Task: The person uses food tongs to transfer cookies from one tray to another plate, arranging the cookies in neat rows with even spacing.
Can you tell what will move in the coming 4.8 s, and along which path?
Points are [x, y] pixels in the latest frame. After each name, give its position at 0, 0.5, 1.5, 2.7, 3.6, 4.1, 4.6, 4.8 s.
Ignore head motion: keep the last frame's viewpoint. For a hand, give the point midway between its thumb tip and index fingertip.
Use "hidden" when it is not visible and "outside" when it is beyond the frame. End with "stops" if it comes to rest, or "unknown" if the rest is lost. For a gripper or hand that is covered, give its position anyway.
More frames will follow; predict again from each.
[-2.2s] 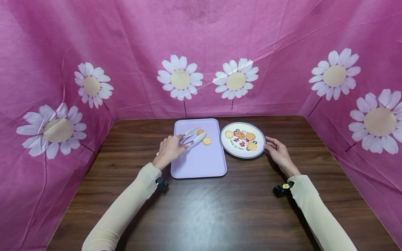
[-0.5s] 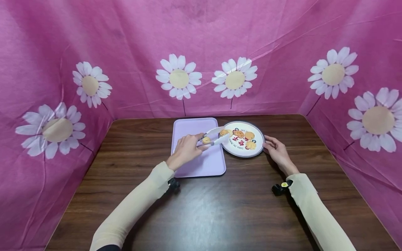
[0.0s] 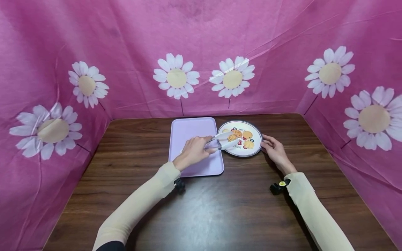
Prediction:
white food tongs: [220, 142] [226, 144] [226, 143] [189, 141] [190, 145] [190, 145] [196, 140] [200, 140]
round pale yellow cookie: [204, 140] [204, 140] [204, 140] [204, 140] [203, 139] [203, 139] [209, 134] [214, 133]
left hand: [219, 146] [224, 149] [224, 147] [190, 145] [189, 148] [190, 148] [195, 144] [200, 143]

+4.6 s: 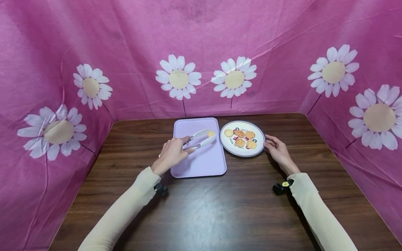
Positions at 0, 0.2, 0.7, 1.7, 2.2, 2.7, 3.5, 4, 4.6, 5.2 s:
white food tongs: [198, 141] [202, 140] [214, 142] [217, 142] [220, 140] [217, 141] [199, 131] [175, 134] [152, 140] [150, 141]
round pale yellow cookie: [211, 134] [216, 134] [227, 138] [230, 139] stops
left hand: [197, 144] [202, 144] [212, 147] [216, 147] [219, 145] [218, 146] [201, 133] [174, 134] [153, 141] [150, 145]

